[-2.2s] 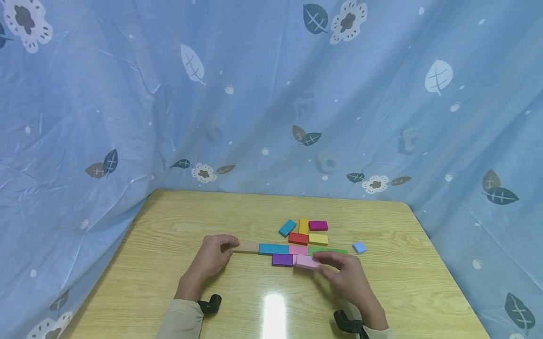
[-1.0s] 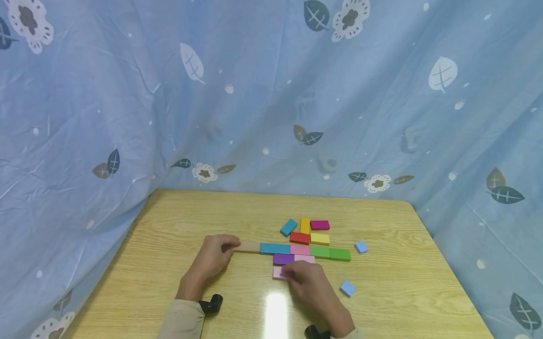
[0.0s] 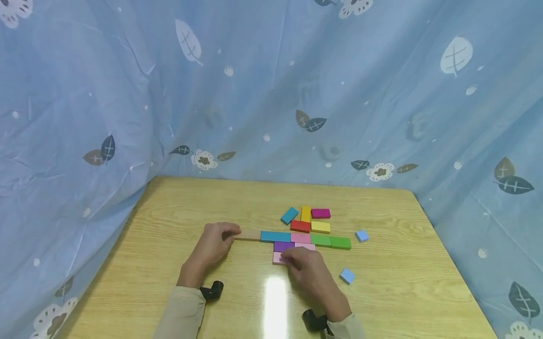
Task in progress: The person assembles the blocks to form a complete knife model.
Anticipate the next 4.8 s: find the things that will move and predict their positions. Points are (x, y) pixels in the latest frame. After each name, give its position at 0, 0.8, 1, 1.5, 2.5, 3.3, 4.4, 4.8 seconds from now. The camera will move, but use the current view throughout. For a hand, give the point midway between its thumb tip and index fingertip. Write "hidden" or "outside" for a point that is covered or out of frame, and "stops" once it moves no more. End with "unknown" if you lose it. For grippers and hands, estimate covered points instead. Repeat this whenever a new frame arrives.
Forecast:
magenta block: (321, 213) (321, 213) (321, 213) (321, 213) (330, 215) (315, 253) (306, 258) (306, 257)
right hand: (283, 262) (329, 205) (334, 199) (329, 206) (339, 216) (322, 254) (313, 260) (312, 259)

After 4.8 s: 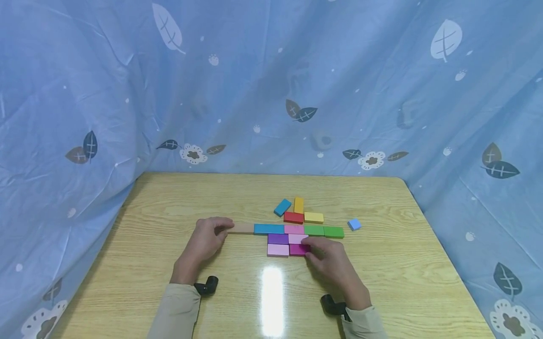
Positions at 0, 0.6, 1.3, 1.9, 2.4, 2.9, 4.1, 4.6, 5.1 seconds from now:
pale yellow block: (314, 218) (314, 218) (314, 218) (314, 218) (314, 216) (322, 223) (278, 268) (278, 270) (277, 264)
right hand: (305, 251) (304, 251) (326, 217) (321, 214) (320, 216) (330, 224) (286, 271) (284, 274) (277, 270)

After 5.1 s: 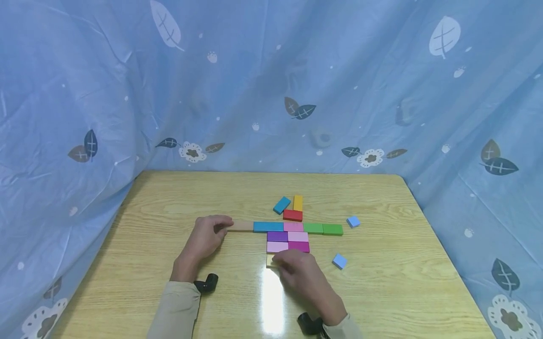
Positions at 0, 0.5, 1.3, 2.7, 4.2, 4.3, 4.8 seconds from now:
orange block: (298, 202) (298, 202) (298, 202) (298, 202) (315, 211) stops
right hand: (276, 267) (276, 264) (277, 264) (300, 195) (322, 206) stops

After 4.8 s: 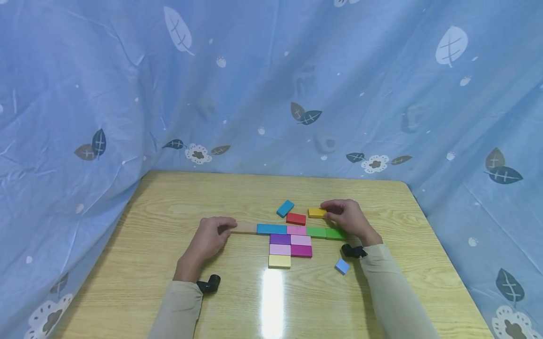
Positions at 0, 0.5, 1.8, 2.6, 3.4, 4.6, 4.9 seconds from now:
orange block: (317, 213) (330, 221) (310, 259) (305, 262) (303, 261) (303, 261) (308, 261)
left hand: (234, 230) (240, 228) (283, 264) (283, 265) (283, 265) (285, 263) (297, 264)
right hand: (324, 212) (339, 223) (318, 262) (312, 266) (310, 265) (309, 264) (323, 245)

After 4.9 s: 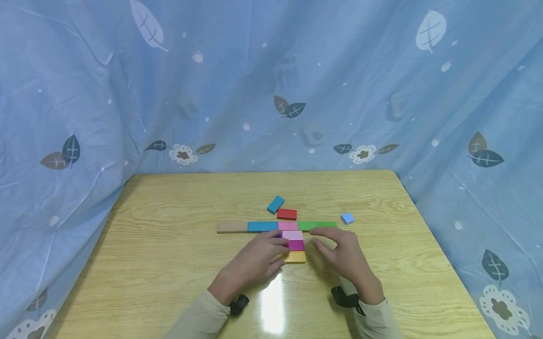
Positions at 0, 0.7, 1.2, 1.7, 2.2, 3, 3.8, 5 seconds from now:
red block: (287, 215) (287, 215) (287, 215) (287, 214) (292, 213) (336, 234) (317, 238) (312, 236)
right hand: (313, 239) (308, 209) (296, 211) (292, 213) (298, 212) (345, 234) (324, 237) (318, 239)

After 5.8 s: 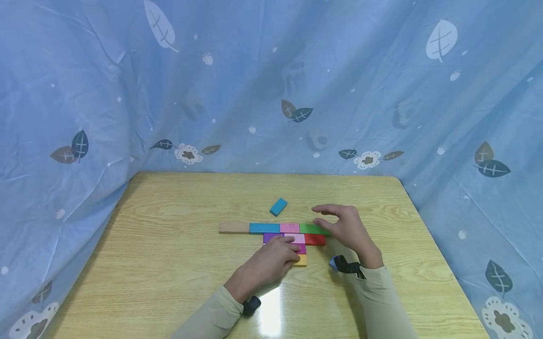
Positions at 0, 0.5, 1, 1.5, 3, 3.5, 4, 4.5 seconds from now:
short teal block: (278, 207) (278, 207) (277, 207) (276, 208) (338, 242) (319, 249) stops
right hand: (315, 218) (285, 196) (281, 202) (282, 205) (348, 243) (328, 250) (324, 251) (323, 251)

